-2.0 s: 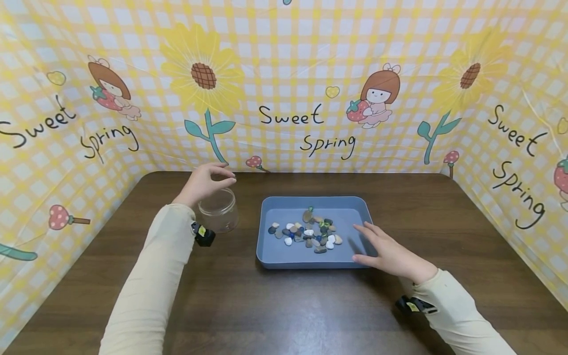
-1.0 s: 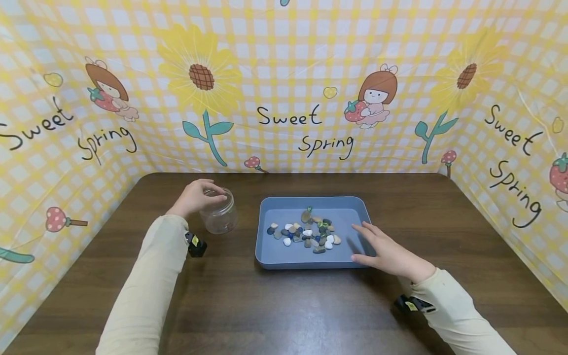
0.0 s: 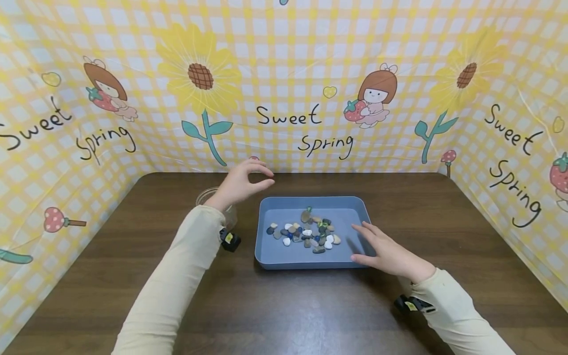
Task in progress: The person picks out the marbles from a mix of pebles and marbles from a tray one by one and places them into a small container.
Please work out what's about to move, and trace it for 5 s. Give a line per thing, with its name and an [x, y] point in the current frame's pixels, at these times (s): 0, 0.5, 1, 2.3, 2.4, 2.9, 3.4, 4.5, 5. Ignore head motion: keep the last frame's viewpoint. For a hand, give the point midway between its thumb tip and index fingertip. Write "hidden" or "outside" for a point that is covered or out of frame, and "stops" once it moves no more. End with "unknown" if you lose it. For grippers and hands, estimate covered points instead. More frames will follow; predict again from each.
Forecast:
reddish glass marble: hidden hidden hidden [314, 222] [314, 222] [312, 220] [312, 218] [306, 209] [296, 201]
left hand: [264, 180] [299, 193] [307, 205] [303, 219] [303, 220] [302, 221] [302, 218] [296, 208] [287, 201]

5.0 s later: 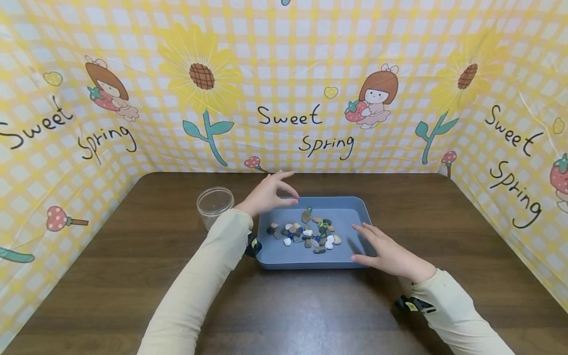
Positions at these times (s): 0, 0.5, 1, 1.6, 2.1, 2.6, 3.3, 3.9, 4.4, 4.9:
reddish glass marble: [297, 201] [279, 190] [254, 184] [229, 187] [226, 197] [227, 201] hidden hidden hidden hidden
left hand: [288, 201] [270, 190] [245, 184] [220, 188] [217, 197] [219, 201] [241, 182] [286, 195] [300, 201] [302, 203]

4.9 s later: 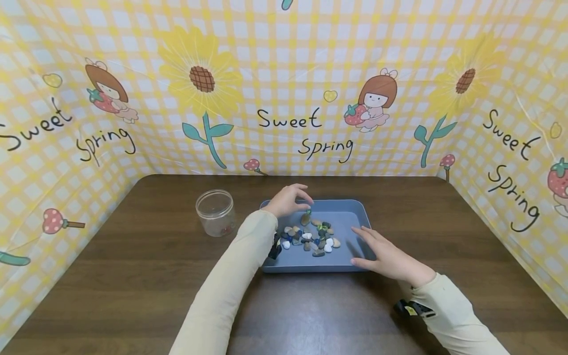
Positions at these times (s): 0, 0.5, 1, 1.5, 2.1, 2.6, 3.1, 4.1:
green glass marble: [309, 211] [309, 211] [309, 212] [309, 213] [310, 212] [312, 210] [313, 205] [309, 192]
left hand: [301, 206] [303, 208] [302, 209] [301, 211] [302, 212] [302, 210] [304, 205] [299, 192]

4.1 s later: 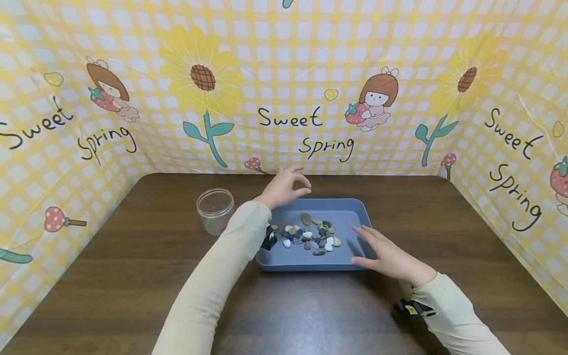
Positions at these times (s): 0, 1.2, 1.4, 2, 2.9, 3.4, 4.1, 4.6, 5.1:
green glass marble: [310, 190] [278, 178] [270, 179] [236, 185] [227, 201] hidden hidden hidden hidden
left hand: [300, 190] [269, 179] [261, 179] [227, 185] [218, 201] [221, 199] [272, 194] [303, 206] [315, 213]

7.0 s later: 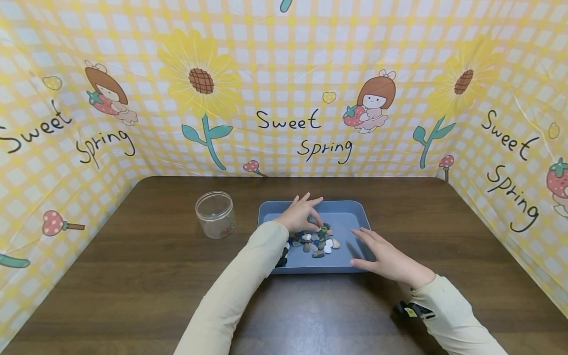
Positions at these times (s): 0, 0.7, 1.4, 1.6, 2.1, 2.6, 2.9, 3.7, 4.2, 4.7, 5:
yellow glass marble: [320, 228] [321, 227] [320, 219] [320, 215] [314, 206] [304, 200] [295, 197] [253, 188] [228, 192] [223, 200] [225, 205]
left hand: [311, 228] [311, 228] [310, 219] [310, 216] [304, 207] [294, 202] [284, 198] [244, 189] [220, 191] [215, 201] [217, 205]

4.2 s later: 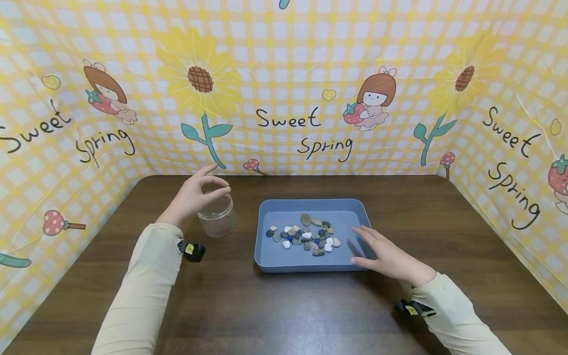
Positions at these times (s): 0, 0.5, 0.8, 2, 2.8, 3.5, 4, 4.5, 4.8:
yellow glass marble: [228, 190] [224, 199] [225, 203] hidden hidden hidden hidden hidden hidden
left hand: [220, 190] [216, 199] [217, 204] [268, 192] [295, 204] [295, 217] [294, 226] [293, 231] [292, 231]

